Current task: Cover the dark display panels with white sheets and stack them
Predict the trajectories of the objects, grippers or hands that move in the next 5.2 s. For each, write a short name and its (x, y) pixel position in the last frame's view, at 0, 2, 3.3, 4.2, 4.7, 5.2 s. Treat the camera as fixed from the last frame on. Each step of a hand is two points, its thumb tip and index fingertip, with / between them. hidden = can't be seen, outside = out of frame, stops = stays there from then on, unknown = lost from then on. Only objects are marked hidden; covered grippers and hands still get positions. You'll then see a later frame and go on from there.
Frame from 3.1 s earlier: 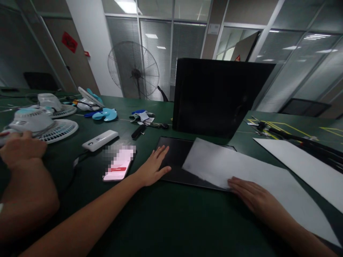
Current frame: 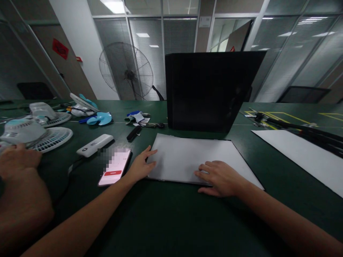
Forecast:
translucent white sheet: (199, 160) (181, 159) hidden hidden hidden hidden
translucent white sheet: (305, 156) (243, 168) (202, 156) (197, 158) stops
opaque white sheet: hidden (306, 155) (306, 155) (306, 155) (322, 161) (314, 160)
left hand: (155, 162)/(157, 151) (157, 161)/(158, 153) (161, 167)/(158, 149) (161, 163)/(158, 151) stops
right hand: (201, 190)/(196, 175) (235, 184)/(229, 174) (201, 182)/(197, 161) (226, 151)/(227, 146) (282, 153)/(292, 156) unknown

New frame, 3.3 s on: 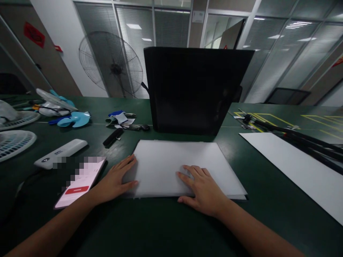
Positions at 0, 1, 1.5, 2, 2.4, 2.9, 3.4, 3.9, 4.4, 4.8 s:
opaque white sheet: (297, 164) (297, 164) (305, 172) (298, 173) (292, 174) (196, 169) (180, 171) (177, 171) (175, 173) (174, 173)
left hand: (137, 182)/(136, 158) (137, 177)/(136, 160) (136, 177)/(136, 161) (135, 178)/(136, 161) (135, 178)/(136, 161) (129, 170)/(133, 159) (133, 172)/(132, 156) (129, 177)/(136, 163) (135, 177)/(137, 164) (135, 177)/(138, 164)
right hand: (179, 201)/(177, 173) (211, 160)/(213, 153) (267, 160)/(276, 163) unknown

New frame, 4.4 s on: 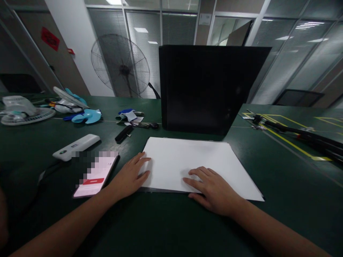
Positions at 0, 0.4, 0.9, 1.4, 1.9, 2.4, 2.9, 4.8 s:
dark display panel: hidden hidden hidden (194, 165) (193, 165) (202, 171) (295, 218) (204, 184)
opaque white sheet: (193, 166) (193, 165) (193, 163) (190, 159) (194, 161) (207, 170) outside (302, 160)
left hand: (148, 171)/(150, 159) (148, 171)/(150, 159) (148, 169)/(151, 161) (161, 185)/(169, 173) (156, 178)/(162, 177) (159, 188)/(168, 185) (239, 198)/(257, 198) (155, 204)/(159, 190)
right hand: (192, 195)/(184, 180) (193, 196)/(188, 185) (199, 197)/(191, 190) (202, 190)/(195, 183) (196, 189)/(191, 185) (210, 200)/(200, 192) (311, 251)/(281, 223) (280, 167)/(281, 171)

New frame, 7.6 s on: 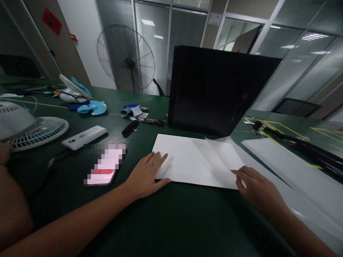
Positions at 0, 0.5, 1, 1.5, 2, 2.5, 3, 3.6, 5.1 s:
translucent white sheet: hidden hidden hidden hidden (302, 175) (302, 175) (302, 175) outside (207, 161)
translucent white sheet: (297, 168) (297, 168) (297, 168) (308, 181) (278, 187) (207, 163) (202, 163) (202, 163) hidden
translucent white sheet: (263, 182) (204, 160) (200, 161) (200, 161) (200, 161) hidden hidden hidden hidden
left hand: (169, 181)/(166, 155) (163, 169)/(161, 152) (163, 171)/(163, 157) (165, 171)/(162, 157) (163, 163)/(161, 154) (158, 163)/(157, 151) (159, 166)/(162, 157) (164, 167)/(162, 158) (157, 163)/(161, 155)
right hand: (239, 179)/(232, 173) (205, 182)/(191, 176) (217, 167)/(211, 158) (264, 163)/(267, 163) (232, 158)/(235, 162) (196, 185)/(190, 177) (257, 158)/(266, 154) (271, 155)/(269, 156) (194, 185)/(188, 179)

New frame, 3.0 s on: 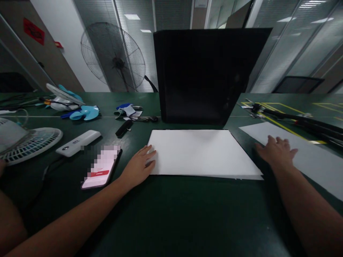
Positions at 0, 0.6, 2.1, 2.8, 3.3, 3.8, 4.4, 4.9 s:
translucent white sheet: (300, 156) (342, 188) (198, 150) (195, 148) (195, 148) (195, 149) (196, 144) (194, 142)
left hand: (154, 162)/(156, 152) (158, 162)/(156, 153) (151, 159)/(155, 150) (151, 159)/(154, 149) (151, 159)/(153, 148) (151, 159)/(154, 148) (162, 172)/(164, 163) (162, 165)/(165, 160)
right hand: (255, 141)/(264, 136) (268, 135)/(267, 137) (189, 176)/(183, 170) (190, 176)/(183, 160) (193, 176)/(185, 160) (196, 177)/(189, 176) (200, 176)/(190, 171) (200, 171)/(191, 168)

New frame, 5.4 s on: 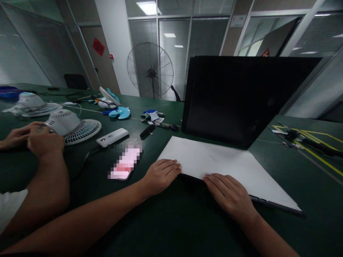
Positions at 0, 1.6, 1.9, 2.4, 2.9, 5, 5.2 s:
dark display panel: (221, 168) (286, 225) (314, 225) (243, 224) (208, 176) (208, 173) (208, 173)
translucent white sheet: (221, 165) (301, 218) outside hidden hidden (208, 172) (208, 172)
translucent white sheet: hidden hidden hidden hidden (313, 186) hidden (295, 179)
left hand: (177, 174)/(182, 172) (249, 213)/(255, 209) (276, 212)/(286, 209) (181, 209)/(195, 203) (159, 187)/(174, 179) (161, 183)/(165, 163) (161, 183)/(166, 163)

